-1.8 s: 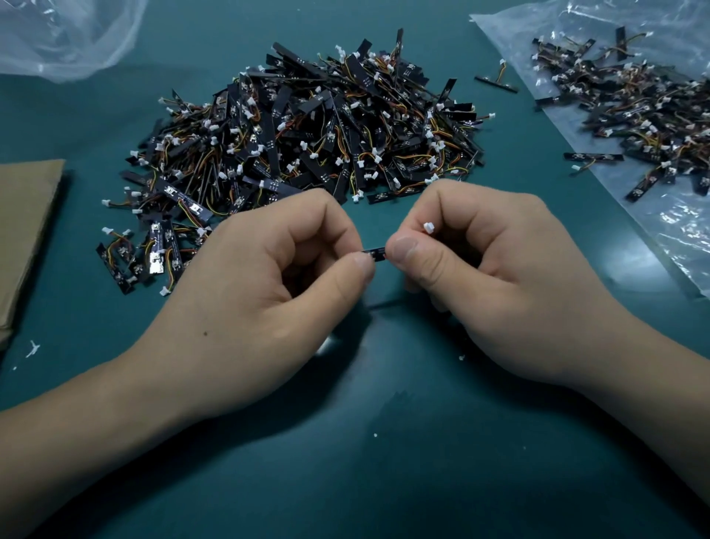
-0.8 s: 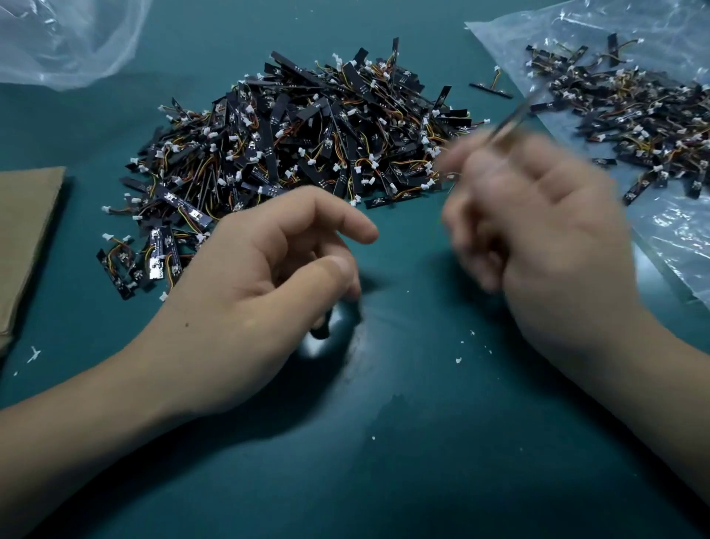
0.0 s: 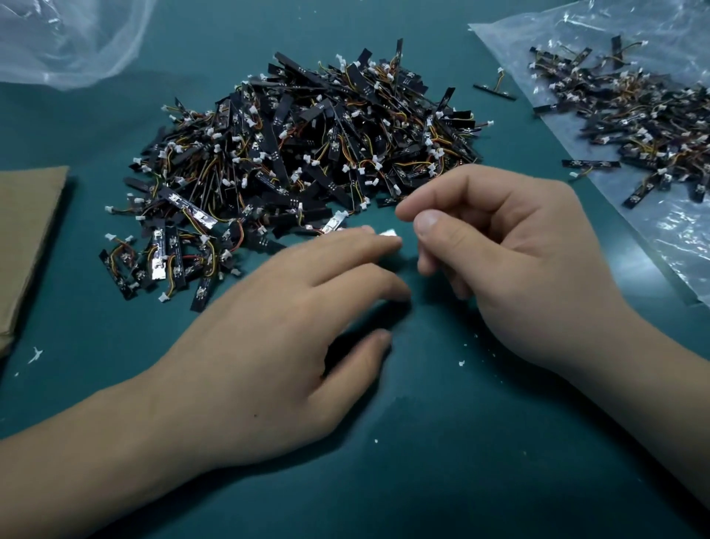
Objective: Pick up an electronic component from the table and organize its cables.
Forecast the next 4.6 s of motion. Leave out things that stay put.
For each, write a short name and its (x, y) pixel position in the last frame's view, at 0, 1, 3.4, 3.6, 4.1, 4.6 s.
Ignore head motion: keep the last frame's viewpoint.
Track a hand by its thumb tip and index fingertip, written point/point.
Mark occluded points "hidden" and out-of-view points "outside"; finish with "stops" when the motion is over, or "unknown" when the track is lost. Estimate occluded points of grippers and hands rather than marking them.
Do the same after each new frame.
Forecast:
black circuit strip with wires: hidden (360, 258) (386, 305) (391, 304) (384, 284) (382, 290)
left hand: (378, 331)/(404, 294) (275, 289)/(344, 242) (387, 278)/(358, 328) (408, 289)/(357, 345) (369, 240)/(367, 282) (376, 312)/(354, 328)
right hand: (423, 220)/(403, 224) (371, 263)/(396, 263) (394, 277)/(418, 307) (393, 273)/(405, 301) (391, 262)/(408, 288) (387, 270)/(400, 306)

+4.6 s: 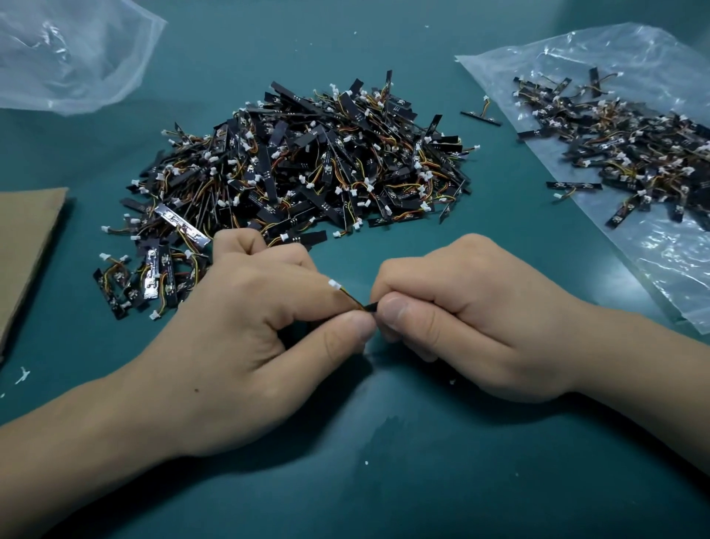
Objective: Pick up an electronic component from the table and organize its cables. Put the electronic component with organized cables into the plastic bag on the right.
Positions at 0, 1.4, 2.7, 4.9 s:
left hand: (365, 329)/(344, 346) (352, 307)/(348, 347) (349, 317)/(360, 277) (357, 260)/(369, 220)
right hand: (375, 288)/(388, 323) (375, 303)/(386, 331) (404, 235)/(386, 240) (400, 219)/(413, 241)

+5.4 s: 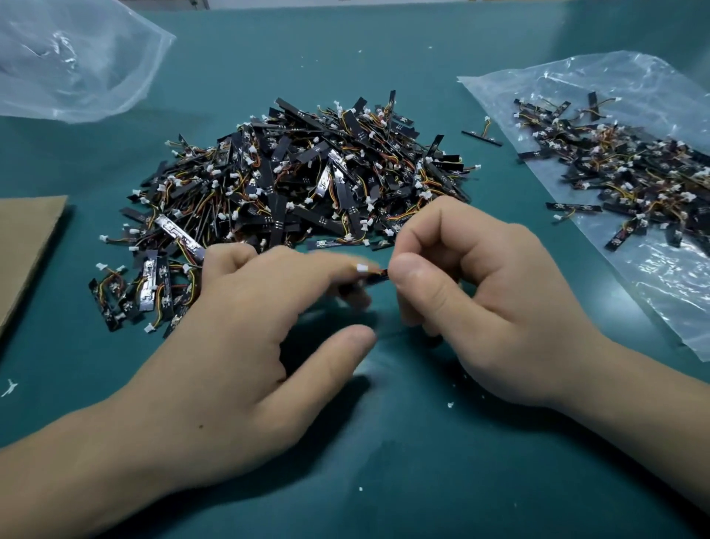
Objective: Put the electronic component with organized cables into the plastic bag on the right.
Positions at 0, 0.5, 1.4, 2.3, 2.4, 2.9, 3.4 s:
black circuit strip with wires: (375, 278) (361, 300) (362, 295) (372, 302) (370, 304) (373, 309) (371, 310)
right hand: (390, 258)/(403, 276) (377, 288)/(403, 339) (376, 277)/(390, 319) (376, 303)/(392, 344) (380, 301)/(389, 346) (385, 316)/(392, 354) (377, 314)/(396, 355)

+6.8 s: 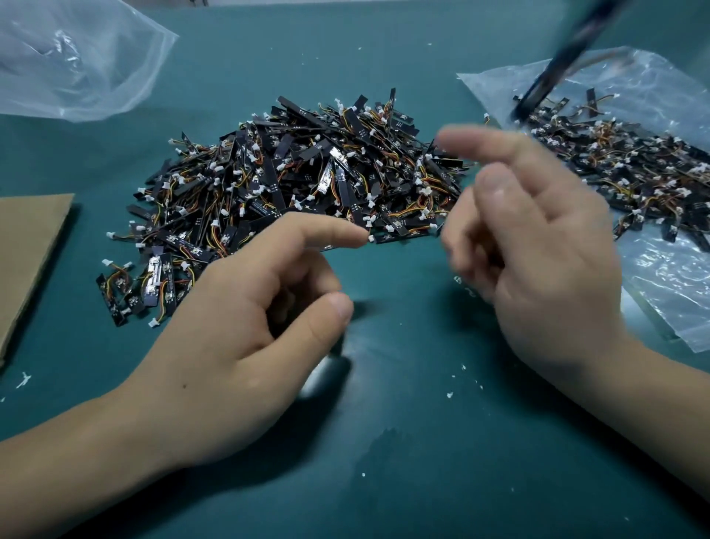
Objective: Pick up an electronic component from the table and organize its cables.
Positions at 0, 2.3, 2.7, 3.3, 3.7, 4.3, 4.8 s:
black circuit strip with wires: hidden (365, 318) (356, 312) (363, 286) (364, 287) (365, 305) (367, 303)
left hand: (353, 297)/(372, 259) (347, 309)/(345, 314) (356, 297)/(353, 307) (343, 278)/(346, 294) (349, 295)/(346, 302) (352, 309)/(346, 319) (358, 309)/(351, 320)
right hand: (469, 184)/(430, 175) (361, 325)/(360, 310) (363, 311)/(369, 310) (378, 279)/(370, 298) (382, 282)/(373, 303) (380, 297)/(372, 316) (382, 298)/(379, 323)

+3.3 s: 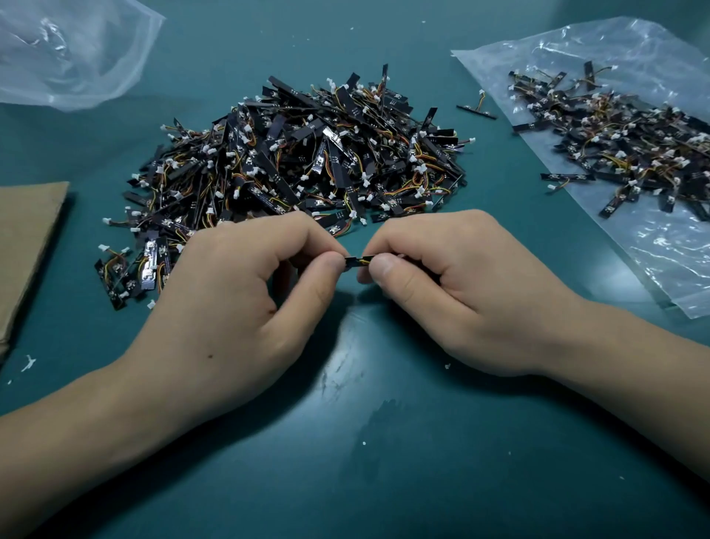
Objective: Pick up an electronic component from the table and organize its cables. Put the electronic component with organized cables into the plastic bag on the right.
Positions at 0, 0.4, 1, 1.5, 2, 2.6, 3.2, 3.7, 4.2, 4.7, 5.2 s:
black circuit strip with wires: (358, 262) (360, 263) (361, 281) (363, 278) (365, 277) (365, 286) (511, 83) (553, 185) stops
left hand: (338, 254)/(342, 270) (344, 270)/(342, 279) (348, 284)/(343, 296) (354, 283)/(348, 296) (354, 281)/(352, 297) (355, 290)/(348, 310) (350, 276)/(370, 266) (361, 316)/(372, 264) (351, 308)/(365, 270) (353, 310)/(366, 271) (351, 306)/(361, 266)
right hand: (373, 255)/(366, 275) (377, 257)/(369, 280) (375, 272)/(369, 292) (378, 273)/(376, 298) (382, 269)/(368, 301) (381, 275)/(383, 310) (466, 141)/(424, 140) (381, 243)/(366, 254) (418, 202)/(417, 199) (440, 182)/(435, 195) (411, 208)/(404, 197)

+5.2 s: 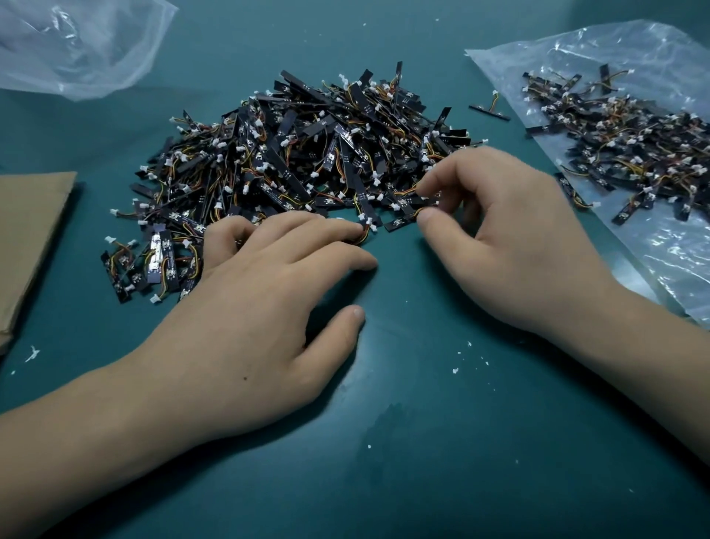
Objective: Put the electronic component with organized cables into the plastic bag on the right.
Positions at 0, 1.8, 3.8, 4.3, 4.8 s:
black circuit strip with wires: (419, 203) hidden (374, 272) (380, 278) (383, 286)

